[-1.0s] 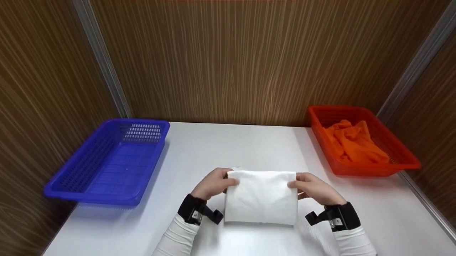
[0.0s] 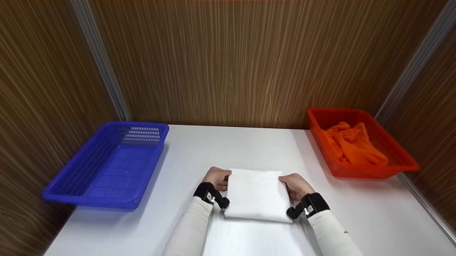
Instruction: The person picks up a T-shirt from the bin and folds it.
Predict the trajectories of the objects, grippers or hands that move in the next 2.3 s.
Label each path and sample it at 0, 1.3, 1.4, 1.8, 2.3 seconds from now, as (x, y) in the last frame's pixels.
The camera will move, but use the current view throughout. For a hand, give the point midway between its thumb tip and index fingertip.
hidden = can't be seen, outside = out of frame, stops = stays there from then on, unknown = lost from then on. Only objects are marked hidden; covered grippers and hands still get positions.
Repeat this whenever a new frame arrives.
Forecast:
left hand: (235, 173) (255, 219) (254, 218) (254, 208) unknown
right hand: (281, 179) (267, 225) (267, 225) (265, 215) unknown

